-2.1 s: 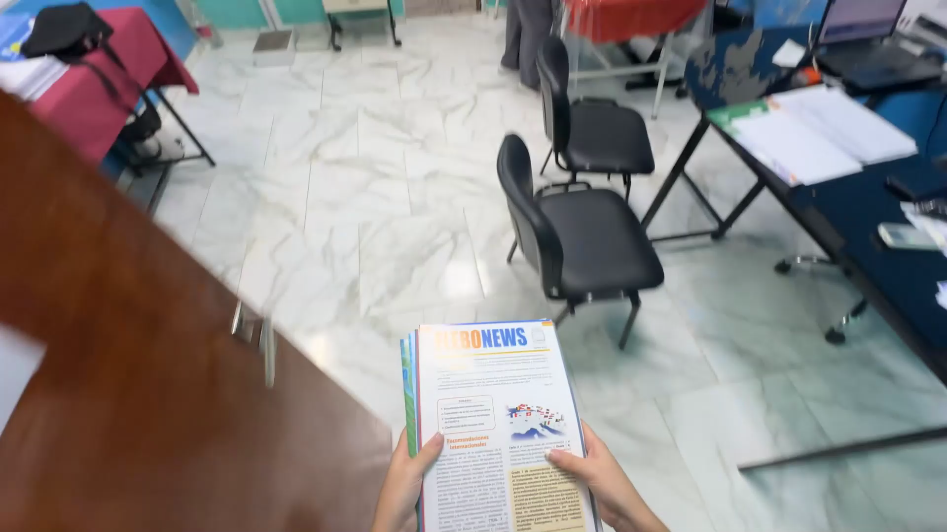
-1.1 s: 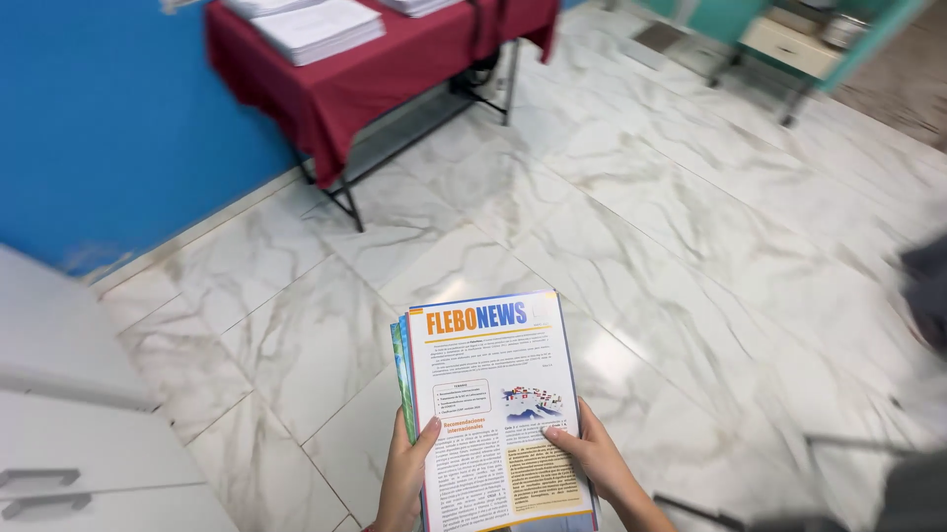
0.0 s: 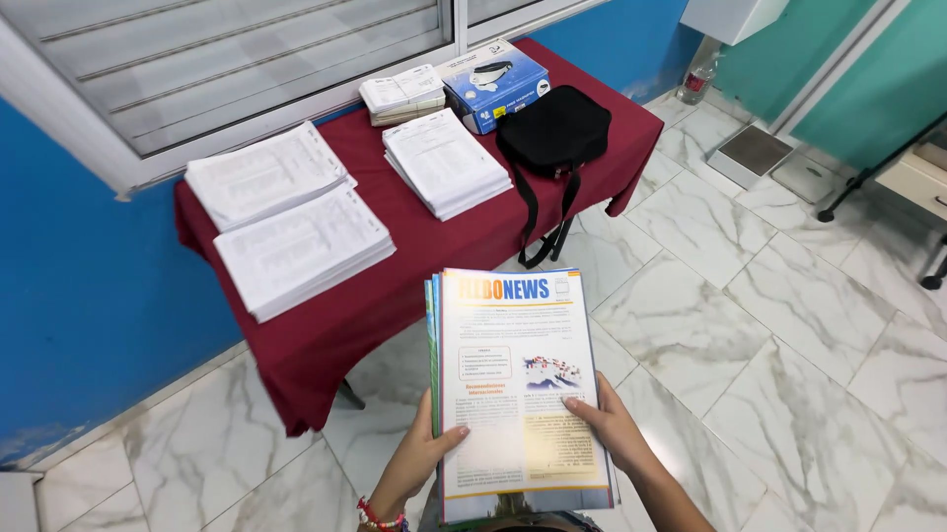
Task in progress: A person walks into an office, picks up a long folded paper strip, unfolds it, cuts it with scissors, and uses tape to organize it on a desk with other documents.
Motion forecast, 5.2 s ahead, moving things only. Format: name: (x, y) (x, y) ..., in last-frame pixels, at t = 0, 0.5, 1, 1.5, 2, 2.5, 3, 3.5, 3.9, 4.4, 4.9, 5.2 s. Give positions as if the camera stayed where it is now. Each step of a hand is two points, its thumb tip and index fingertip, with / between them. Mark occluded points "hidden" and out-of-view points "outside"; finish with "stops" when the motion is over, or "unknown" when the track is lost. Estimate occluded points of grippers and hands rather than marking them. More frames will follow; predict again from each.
stack of magazines: (518, 396) (482, 156) (510, 88) (549, 61) (560, 119) (570, 110) hidden hidden hidden hidden hidden hidden
FLEBONEWS newsletter: (522, 390) (483, 151) (511, 84) (550, 57) (560, 116) (569, 107) hidden hidden hidden hidden hidden hidden
black shoulder bag: (553, 129) (553, 129) (596, 92) outside outside (566, 7) hidden hidden hidden hidden hidden hidden
left hand: (467, 424)/(454, 381) (450, 198)/(428, 187) (482, 140)/(460, 134) (532, 114)/(501, 116) (540, 160)/(515, 158) (553, 214)/(543, 208) (627, 384)/(621, 397) outside outside outside unknown
right hand: (566, 400)/(567, 374) (559, 175)/(547, 151) (648, 101)/(639, 79) outside (575, 37)/(583, 10) (572, 194)/(559, 193) (617, 347)/(618, 361) outside outside outside unknown

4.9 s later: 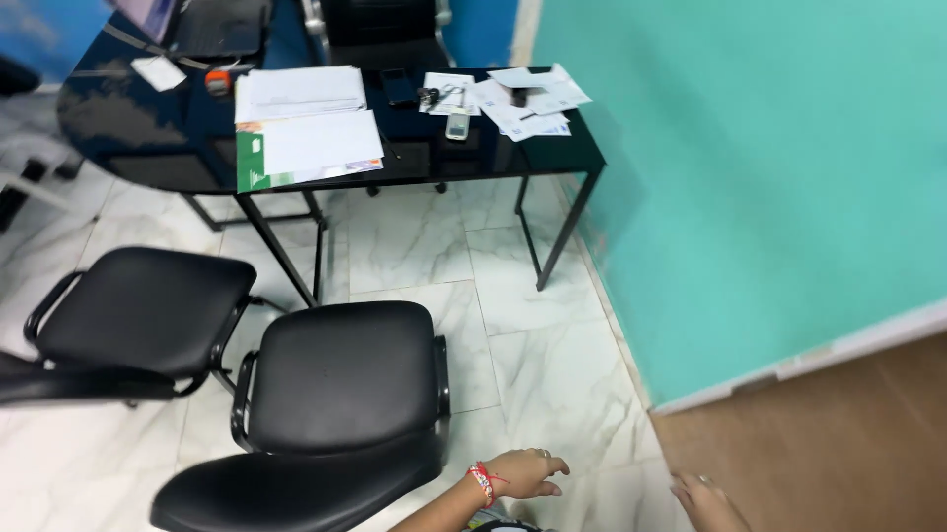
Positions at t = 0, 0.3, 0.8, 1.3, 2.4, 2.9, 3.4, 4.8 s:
metal scissors: (456, 100) (456, 100) (456, 100) (456, 100) (456, 100) (456, 100) (451, 88) outside
left hand: (559, 492)/(564, 474) (539, 372)/(539, 364) (495, 267)/(488, 263) (469, 224)/(466, 229) (475, 234)/(468, 242) (478, 234)/(471, 242) (479, 239)/(472, 245) outside
right hand: (674, 485)/(670, 470) (589, 322)/(580, 320) (520, 205)/(517, 205) (423, 93)/(414, 82) (434, 101)/(409, 83) (433, 95)/(407, 78) (430, 68)/(417, 67) outside

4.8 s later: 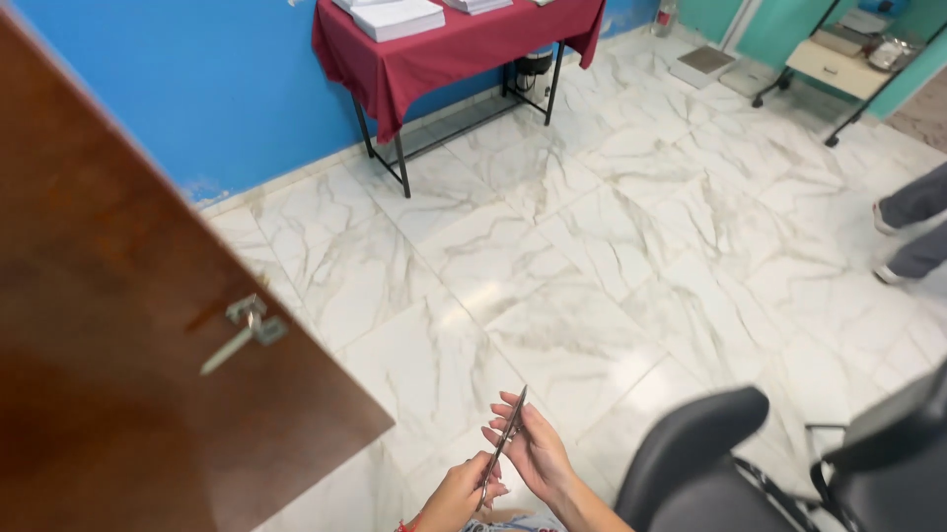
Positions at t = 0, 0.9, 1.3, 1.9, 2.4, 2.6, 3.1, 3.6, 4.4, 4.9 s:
metal scissors: (502, 446) (523, 135) (549, 69) (538, 16) outside outside outside outside outside outside
left hand: (503, 486)/(493, 483) (510, 150)/(508, 144) (540, 79)/(536, 76) (540, 14)/(534, 13) outside outside outside outside outside outside
right hand: (524, 405)/(502, 398) (531, 107)/(531, 108) (557, 40)/(557, 42) (550, 5)/(548, 8) (543, 2)/outside outside outside outside outside outside

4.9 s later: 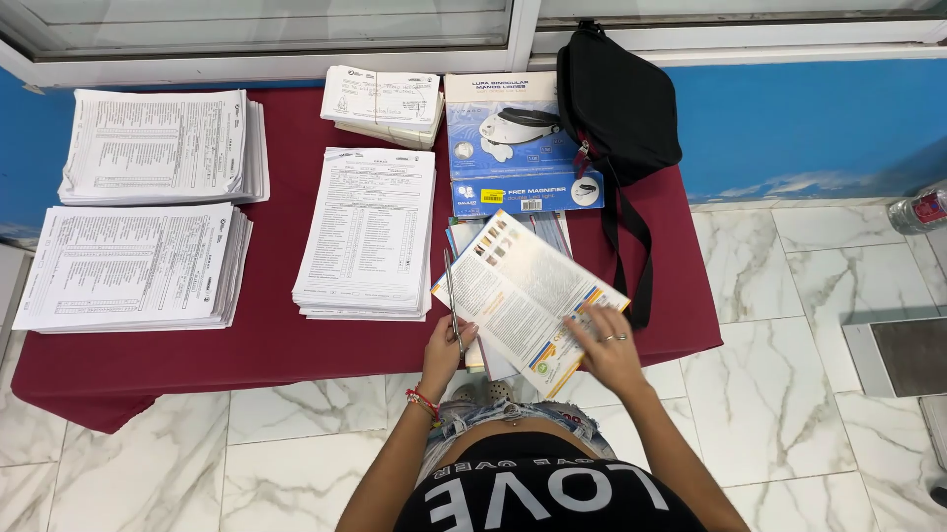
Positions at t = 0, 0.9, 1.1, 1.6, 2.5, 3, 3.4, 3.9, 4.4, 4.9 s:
FLEBONEWS newsletter: (530, 301) (557, 270) (567, 265) (561, 271) (550, 285) (542, 293) (542, 295) (539, 297) (537, 306) (535, 309)
metal scissors: (453, 303) (418, 321) (417, 320) (428, 314) (421, 344) (417, 384) (441, 453) (467, 437) stops
left hand: (477, 325)/(464, 322) (450, 341)/(433, 347) (447, 341)/(431, 345) (451, 335)/(439, 336) (446, 366)/(434, 367) (444, 409)/(430, 408) (466, 485)/(446, 471) (482, 469)/(471, 446) stops
right hand: (582, 336)/(559, 320) (628, 244)/(631, 247) (635, 241)/(687, 226) (575, 370)/(565, 382) (602, 403)/(592, 418) (526, 392)/(527, 404) (506, 394)/(507, 401) (493, 398)/(497, 398) (485, 406)/(493, 404) (479, 410)/(490, 407)

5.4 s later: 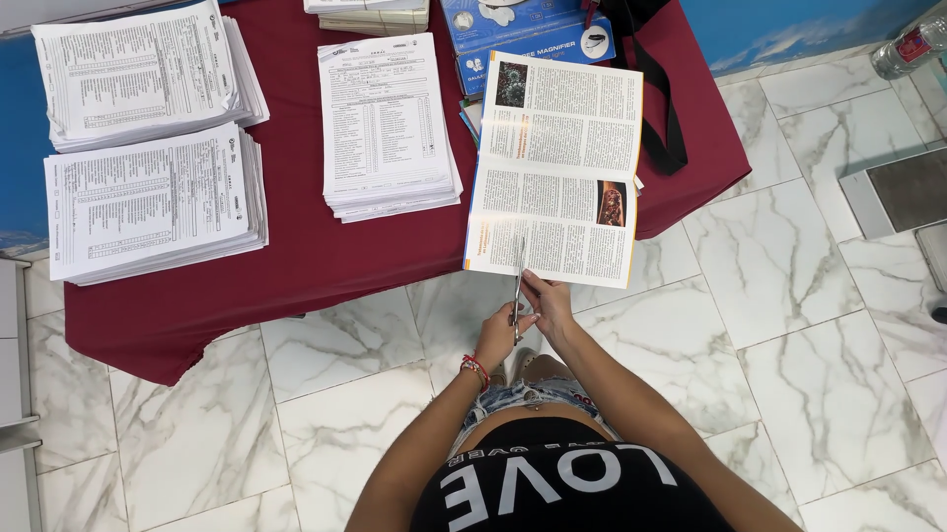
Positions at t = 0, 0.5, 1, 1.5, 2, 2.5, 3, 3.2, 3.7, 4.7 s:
FLEBONEWS newsletter: (558, 167) (552, 169) (545, 174) (539, 180) (537, 183) (537, 187) (537, 194) (538, 195) (536, 200) (539, 214)
metal scissors: (518, 293) (518, 290) (517, 289) (515, 286) (514, 285) (513, 282) (513, 279) stops
left hand: (535, 313)/(522, 308) (537, 315)/(525, 317) (537, 313)/(526, 318) (537, 313)/(529, 318) (535, 310)/(526, 314) (536, 306)/(525, 309) (534, 295)/(522, 312) (537, 297)/(529, 313) (531, 283)/(517, 290) (543, 303)/(514, 290)
right hand: (521, 266)/(529, 264) (518, 269)/(526, 267) (516, 278)/(523, 278) (516, 287)/(524, 289) (523, 288)/(525, 293) (519, 290)/(518, 295) (521, 293)/(520, 298) (521, 294)/(520, 300) (525, 307)/(527, 308) (521, 319)/(529, 329)

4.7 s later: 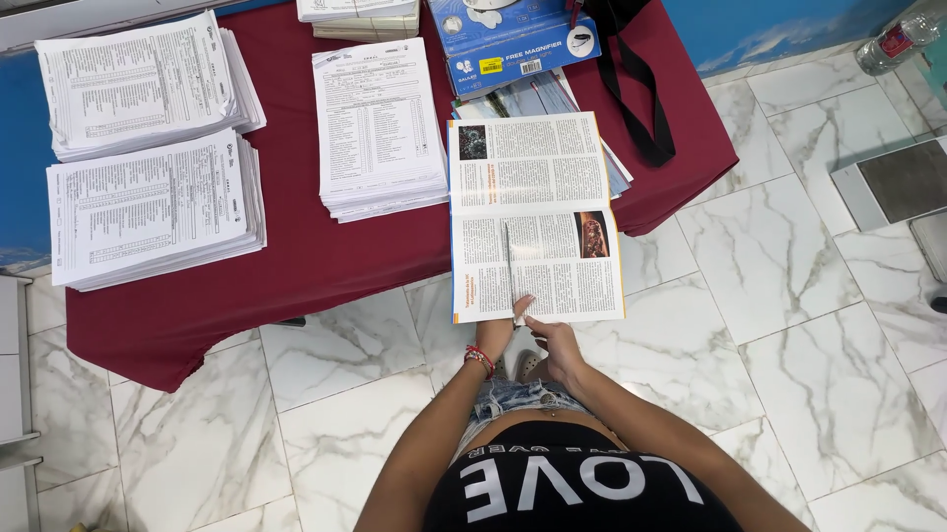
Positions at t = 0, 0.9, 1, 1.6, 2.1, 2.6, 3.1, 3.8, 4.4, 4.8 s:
FLEBONEWS newsletter: (533, 211) (534, 211) (535, 213) (536, 218) (534, 241) (543, 247) stops
metal scissors: (511, 270) (510, 261) (510, 262) (508, 250) (503, 267) (513, 272) (510, 263) (507, 262) (510, 244) (507, 233)
left hand: (539, 298)/(510, 288) (541, 283)/(511, 273) (543, 283)/(514, 273) (541, 273)/(506, 266) (536, 288)/(515, 283) (549, 311)/(514, 285) (556, 280)/(523, 268) (535, 278)/(524, 282) (536, 259)/(527, 259) (532, 252)/(526, 253)
right hand: (518, 315)/(526, 325) (518, 318)/(528, 329) (519, 320)/(529, 333) (519, 326)/(530, 341) (584, 331)/(570, 325) (579, 342)/(590, 337) (578, 338)/(592, 339) (579, 343)/(598, 338) stops

